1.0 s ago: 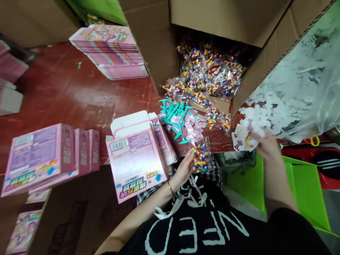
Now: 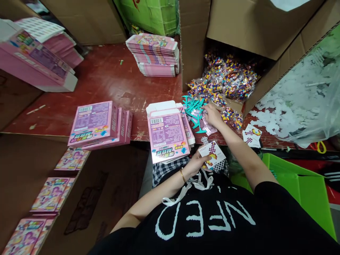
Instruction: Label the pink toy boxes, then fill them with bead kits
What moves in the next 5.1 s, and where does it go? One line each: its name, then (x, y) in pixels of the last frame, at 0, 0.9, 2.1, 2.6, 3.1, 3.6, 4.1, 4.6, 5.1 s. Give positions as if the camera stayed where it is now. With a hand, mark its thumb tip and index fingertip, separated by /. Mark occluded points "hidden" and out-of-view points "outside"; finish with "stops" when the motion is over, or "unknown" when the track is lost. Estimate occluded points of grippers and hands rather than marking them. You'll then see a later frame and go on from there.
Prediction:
pink toy box: (168, 135) (168, 135) (173, 151) (183, 165) (180, 173) (179, 172) (181, 171) (180, 153) (80, 121)
pink toy box: hidden hidden (149, 125) (149, 125) (149, 125) (149, 125) (149, 125) (149, 125) (169, 130)
pattern card with white pegboard: (212, 154) (208, 145) (179, 127) hidden hidden hidden hidden hidden hidden
teal T-shaped tool: hidden (212, 138) (190, 133) (186, 157) hidden hidden hidden hidden hidden
left hand: (213, 157)/(208, 145) (216, 153)/(207, 138) (172, 167)/(158, 155) (177, 174)/(159, 161) (175, 156)/(167, 158) (182, 163)/(168, 151) (170, 152)/(171, 154) (169, 168)/(153, 144) (64, 120)/(54, 118)
right hand: (203, 114)/(200, 111) (222, 150)/(220, 141) (181, 141)/(187, 115) unknown

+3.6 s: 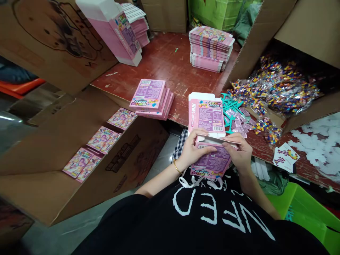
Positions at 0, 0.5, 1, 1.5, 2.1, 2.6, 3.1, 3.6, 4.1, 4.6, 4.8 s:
pink toy box: (211, 157) (212, 158) (219, 142) (144, 90) stops
pink toy box: (207, 115) (207, 115) (207, 115) (206, 119) (213, 123) (216, 152) (217, 157) (218, 156) (242, 174) (217, 152) (217, 151)
left hand: (216, 150)/(206, 136) (209, 137)/(207, 139) (204, 150)/(196, 125) (139, 85)/(132, 82) (208, 140)/(200, 121) (215, 140)/(209, 128) (216, 134)/(212, 131) (220, 143)/(213, 137) (219, 165)/(223, 139) (218, 153)/(211, 134) (221, 149)/(213, 131)
right hand: (222, 145)/(225, 139) (226, 141)/(221, 135) (237, 134)/(236, 120) (204, 108)/(205, 104) (213, 114)/(218, 114) (235, 136)/(229, 135) (228, 140)/(226, 138) (227, 149)/(225, 140) (272, 174)/(253, 169) (246, 118)/(247, 120) (255, 112)/(254, 113)

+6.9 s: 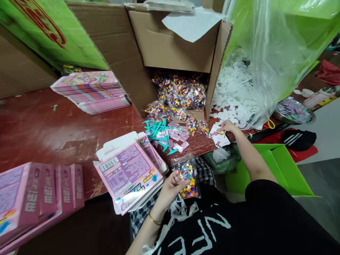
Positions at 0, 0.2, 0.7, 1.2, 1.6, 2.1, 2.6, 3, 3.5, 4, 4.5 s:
clear bag of colorful beads: (187, 179) (186, 179) (186, 175) (186, 175) (192, 186) (191, 191) hidden hidden hidden hidden hidden
pattern card with white pegboard: (218, 130) (219, 130) (221, 120) (224, 110) (202, 168) (185, 172) (187, 175) (184, 173) (183, 174) (179, 169) (181, 173)
teal T-shaped tool: hidden hidden hidden hidden hidden hidden hidden hidden hidden (181, 149) (181, 166)
left hand: (191, 184)/(185, 177) (190, 180)/(187, 174) (185, 175)/(184, 175) (188, 177)/(188, 171) (187, 175)/(197, 169) (188, 178)/(188, 171) (191, 183)/(190, 172) (186, 180)/(188, 171) (187, 180)/(187, 171) (185, 174)/(184, 165) (187, 179)/(186, 168)

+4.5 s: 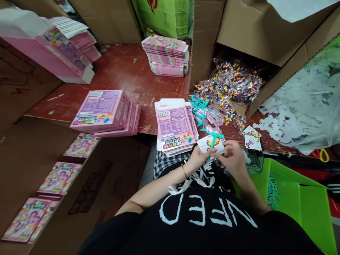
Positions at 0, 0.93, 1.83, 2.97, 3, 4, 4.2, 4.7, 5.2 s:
pink toy box: (175, 127) (178, 141) (185, 163) (184, 160) (185, 159) (82, 102) stops
pink toy box: hidden (164, 119) (164, 119) (164, 119) (164, 119) (178, 125) (178, 124) (173, 129) (187, 155)
pattern card with white pegboard: (211, 145) (176, 112) hidden hidden hidden hidden hidden hidden hidden
teal T-shaped tool: (215, 139) (174, 109) hidden hidden hidden hidden hidden hidden hidden
left hand: (217, 150)/(216, 143) (177, 135)/(154, 121) (185, 148)/(171, 130) (176, 140)/(174, 140) (176, 140)/(175, 142) (75, 105)/(51, 101) (140, 124)/(127, 113) (179, 146)/(166, 127) (185, 143)/(175, 127)
right hand: (215, 151)/(225, 142) (168, 108)/(168, 101) (184, 144)/(187, 145) (191, 140)/(189, 137) (192, 139)/(190, 137) (175, 119)/(174, 103) (173, 117)/(174, 106) (182, 123)/(183, 119) (201, 137)/(205, 127)

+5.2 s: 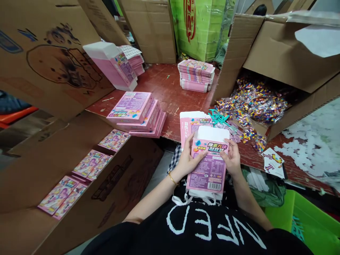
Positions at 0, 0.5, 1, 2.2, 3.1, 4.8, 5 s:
pink toy box: (208, 165) (207, 169) (210, 170) (211, 163) (197, 137) stops
pattern card with white pegboard: hidden hidden hidden hidden hidden (296, 150) (308, 151)
left hand: (207, 153)/(199, 137) (210, 151)/(203, 145) (216, 154)/(208, 149) (212, 164)/(204, 146) (217, 147)/(213, 124) (240, 171)/(234, 169) (239, 167)/(235, 164)
right hand: (222, 150)/(226, 140) (220, 152)/(221, 150) (222, 156)/(222, 152) (236, 139)/(239, 139) (246, 124)/(256, 120) (291, 147)/(304, 152) (307, 143)/(316, 147)

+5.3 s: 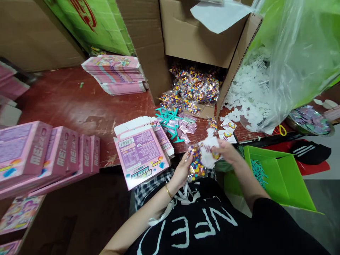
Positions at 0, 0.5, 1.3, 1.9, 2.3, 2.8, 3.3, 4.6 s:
pink toy box: (142, 155) (142, 155) (142, 155) (142, 155) (139, 156) (152, 185) (156, 189) (155, 191)
clear bag of colorful beads: (198, 164) (197, 184) (192, 181) hidden hidden hidden hidden hidden
pattern card with white pegboard: (210, 149) (194, 168) (189, 164) (184, 164) (132, 113) (129, 165) hidden hidden
teal T-shaped tool: hidden hidden (196, 139) (185, 161) (134, 107) (131, 155) hidden hidden
left hand: (193, 155)/(194, 151) (199, 173)/(197, 163) (194, 168)/(194, 158) (193, 173)/(186, 155) (142, 163)/(112, 156) (144, 175)/(130, 162) (145, 177)/(129, 164) (139, 173)/(139, 178)
right hand: (212, 149)/(211, 143) (192, 121)/(191, 121) (194, 135)/(194, 128) (180, 167)/(182, 135) (126, 104)/(137, 99) (127, 163)/(120, 145) (151, 174)/(153, 171) (157, 166)/(158, 164)

